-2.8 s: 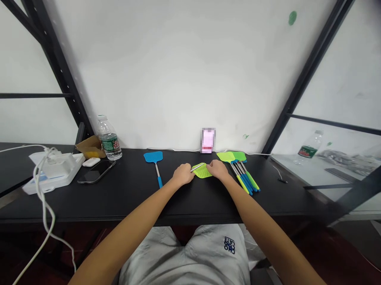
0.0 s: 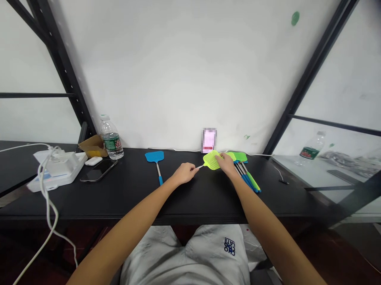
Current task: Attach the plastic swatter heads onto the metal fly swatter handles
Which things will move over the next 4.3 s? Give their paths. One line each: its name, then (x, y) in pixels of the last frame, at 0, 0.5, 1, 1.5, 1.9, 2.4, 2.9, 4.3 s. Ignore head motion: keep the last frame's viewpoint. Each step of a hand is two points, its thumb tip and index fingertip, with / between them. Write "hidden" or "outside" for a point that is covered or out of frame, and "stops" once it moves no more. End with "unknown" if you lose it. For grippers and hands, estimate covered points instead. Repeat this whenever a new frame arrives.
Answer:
lime green swatter head: (212, 160) (211, 157) (216, 149) (219, 151) (222, 150) (234, 149) (237, 151) (221, 153)
right hand: (217, 155)/(219, 160) (215, 155)/(216, 155) (203, 156)/(207, 165) (203, 157)/(210, 163) (205, 156)/(212, 162) (220, 152)/(226, 158) (227, 148)/(226, 156) (202, 156)/(202, 168)

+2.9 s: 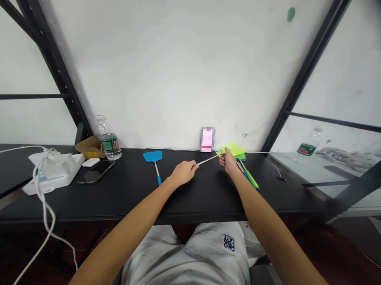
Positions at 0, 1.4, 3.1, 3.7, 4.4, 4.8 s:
lime green swatter head: (235, 150) (218, 152) (223, 146) (221, 146) (223, 140) (223, 141)
metal handle with lime green grip: (199, 164) (198, 164) (198, 164) (200, 164) (210, 167) (232, 169)
right hand: (224, 147)/(224, 155) (200, 155)/(201, 167) (207, 151)/(203, 162) (204, 151)/(204, 160) (213, 148)/(212, 157) (226, 151)/(225, 159)

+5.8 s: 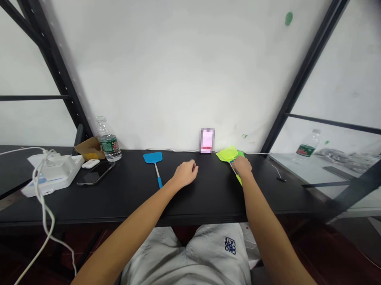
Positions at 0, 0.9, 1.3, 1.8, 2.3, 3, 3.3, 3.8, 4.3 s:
blue swatter head: (153, 158) (153, 157) (172, 156) (198, 163) (201, 168) (203, 164) (204, 163) (207, 166) (207, 165)
metal handle with blue grip: (158, 176) (163, 193) (174, 182) (187, 167) (169, 180) (170, 179) stops
left hand: (197, 167)/(195, 170) (176, 166)/(166, 163) (182, 166)/(177, 164) (188, 170)/(189, 168) (189, 174)/(190, 174) (193, 171)/(193, 171) (194, 170)/(193, 176) (197, 171)/(193, 177) (198, 171)/(192, 178)
right hand: (234, 165)/(236, 162) (210, 163)/(211, 165) (208, 165)/(209, 168) (209, 165)/(209, 168) (211, 164)/(212, 166) (209, 158)/(212, 165) (209, 158)/(212, 165) (211, 157)/(213, 164) (212, 156)/(213, 163)

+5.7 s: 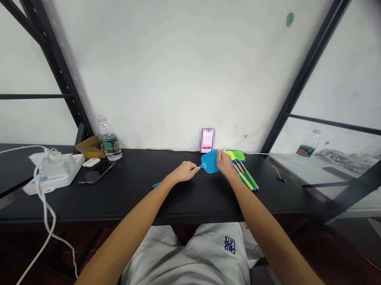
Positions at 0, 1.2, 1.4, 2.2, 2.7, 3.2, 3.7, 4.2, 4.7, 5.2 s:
blue swatter head: (210, 162) (214, 159) (214, 159) (218, 157) (209, 169) (209, 169) (210, 162) stops
metal handle with blue grip: (174, 177) (197, 168) (197, 168) (173, 176) stops
left hand: (201, 168)/(190, 174) (205, 167)/(194, 174) (204, 167)/(192, 173) (194, 167)/(191, 172) (188, 168)/(187, 169) (188, 168)/(188, 169) (192, 169)/(191, 171) (193, 169)/(193, 171) stops
right hand: (218, 150)/(215, 158) (228, 150)/(222, 155) (227, 149)/(222, 155) (232, 147)/(226, 155) (210, 157)/(215, 165) (210, 158)/(214, 165) (218, 152)/(218, 159) (218, 152)/(217, 158) (215, 153)/(216, 160) (211, 155)/(211, 159)

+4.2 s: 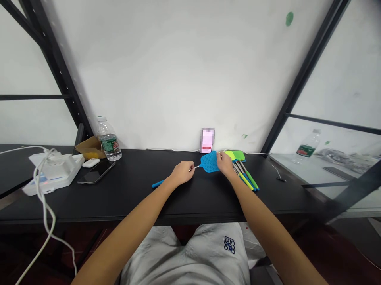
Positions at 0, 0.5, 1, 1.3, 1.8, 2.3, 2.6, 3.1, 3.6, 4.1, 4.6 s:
blue swatter head: (210, 162) (209, 161) (209, 160) (208, 160) (208, 163) (208, 160) (207, 160) (206, 162) (206, 161) (206, 163) (217, 156)
metal handle with blue grip: (174, 177) (174, 177) (173, 177) (173, 177) (173, 177) (173, 176) (172, 177) (172, 177) (172, 178) (172, 177) (191, 168)
right hand: (218, 152)/(217, 158) (215, 153)/(217, 160) (212, 155)/(211, 159) (210, 157)/(210, 158) (210, 158)/(211, 163) (213, 162)/(209, 158) (212, 163)/(210, 159) (208, 162)/(209, 162) (206, 162)/(207, 156) (207, 160)/(208, 161) (221, 151)/(224, 154)

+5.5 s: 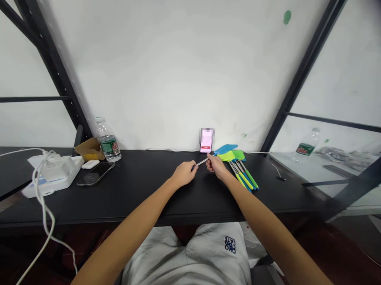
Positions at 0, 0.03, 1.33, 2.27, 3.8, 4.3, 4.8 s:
blue swatter head: (226, 149) (227, 148) (225, 150) (214, 156) (229, 148) (229, 153) (226, 152)
metal handle with blue grip: (197, 165) (198, 164) (197, 165) (194, 167) (189, 163) (189, 163) (187, 161)
left hand: (198, 168)/(196, 169) (198, 168)/(196, 169) (198, 167)/(195, 171) (197, 167)/(194, 171) (190, 164)/(189, 166) (190, 164)/(189, 167) (187, 162)/(186, 166)
right hand: (206, 153)/(210, 163) (207, 152)/(212, 162) (205, 155)/(208, 164) (200, 159)/(204, 166) (237, 152)/(236, 152) (236, 152)/(237, 151) (230, 150)/(233, 150)

